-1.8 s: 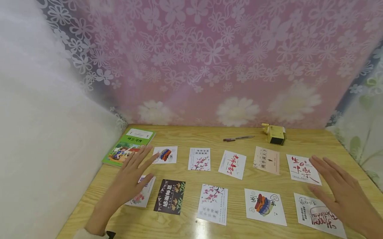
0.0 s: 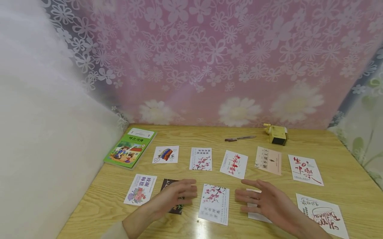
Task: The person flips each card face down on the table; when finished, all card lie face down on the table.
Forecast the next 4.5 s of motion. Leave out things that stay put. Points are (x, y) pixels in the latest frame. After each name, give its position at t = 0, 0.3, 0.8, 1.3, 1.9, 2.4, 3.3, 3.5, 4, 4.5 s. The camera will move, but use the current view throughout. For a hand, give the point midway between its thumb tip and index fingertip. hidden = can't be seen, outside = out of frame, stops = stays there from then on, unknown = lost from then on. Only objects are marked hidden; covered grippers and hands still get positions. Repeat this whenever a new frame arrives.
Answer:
white card with pink blossom branches: (214, 204) (214, 204) (212, 201) (213, 194) (213, 181) (212, 184) (210, 193) stops
left hand: (197, 182) (199, 185) (201, 186) (201, 183) (201, 173) (198, 178) (201, 190) (201, 192) (199, 192) (207, 185)
right hand: (252, 179) (248, 185) (243, 186) (240, 183) (237, 179) (236, 181) (231, 193) (232, 193) (236, 193) (252, 190)

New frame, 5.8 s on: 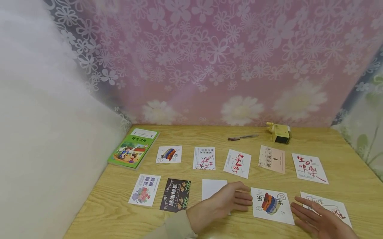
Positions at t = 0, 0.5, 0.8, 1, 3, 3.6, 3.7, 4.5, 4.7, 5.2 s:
large card with colorful cake drawing: (272, 205) (270, 204) (269, 200) (270, 196) (268, 202) stops
left hand: (253, 188) (252, 187) (254, 187) (256, 183) (252, 188) (249, 181) (246, 176) (233, 152) stops
right hand: (306, 197) (305, 196) (306, 193) (305, 192) (298, 200) (297, 193) (296, 188) (265, 157) (262, 156) (259, 155)

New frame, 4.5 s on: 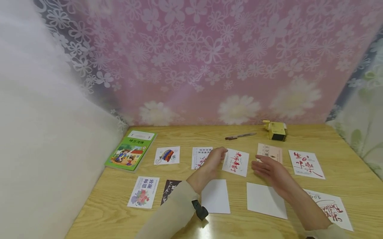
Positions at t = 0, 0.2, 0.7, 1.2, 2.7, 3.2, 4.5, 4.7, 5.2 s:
left hand: (232, 151) (231, 150) (230, 150) (230, 150) (229, 155) (229, 156) (225, 153) (217, 150) (194, 148)
right hand: (262, 155) (260, 154) (257, 153) (256, 154) (250, 157) (250, 160) (248, 152) (248, 150) (232, 148)

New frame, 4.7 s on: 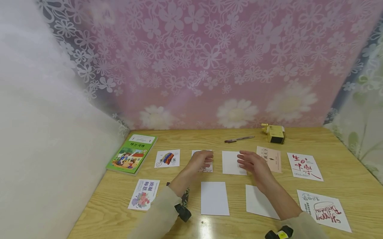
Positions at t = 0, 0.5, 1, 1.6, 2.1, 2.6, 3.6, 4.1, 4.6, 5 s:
small white card with pink blossoms: (202, 161) (202, 161) (202, 161) (201, 160) (202, 155) (200, 152) (202, 158) (203, 161) stops
left hand: (216, 152) (193, 151) (190, 153) (192, 154) (193, 152) (193, 150) (197, 158) (195, 158) stops
right hand: (246, 152) (231, 150) (221, 152) (222, 153) (219, 151) (217, 150) (216, 160) (216, 157) stops

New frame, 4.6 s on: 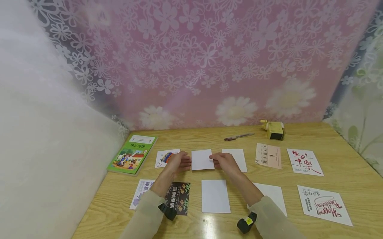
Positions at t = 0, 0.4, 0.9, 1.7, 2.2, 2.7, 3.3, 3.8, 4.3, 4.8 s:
peach card with black lettering: (269, 155) (269, 155) (269, 155) (269, 155) (269, 155) (267, 156) (269, 154) (270, 149) (270, 146) (270, 146)
left hand: (193, 156) (194, 154) (208, 147) (249, 144) (258, 145) (258, 146) (261, 146) (261, 143) stops
right hand: (215, 156) (217, 155) (233, 155) (282, 153) (288, 152) (288, 150) (292, 151) (291, 146) stops

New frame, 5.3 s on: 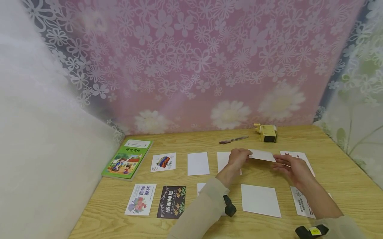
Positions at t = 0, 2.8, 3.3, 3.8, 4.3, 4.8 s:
white card with large red Chinese birthday greeting: (299, 161) (298, 160) (298, 153) (300, 150) (297, 157) (297, 162)
left hand: (255, 152) (286, 156) (288, 154) (287, 153) (287, 158) (290, 164)
right hand: (280, 154) (321, 151) (318, 149) (319, 148) (316, 158) (315, 163)

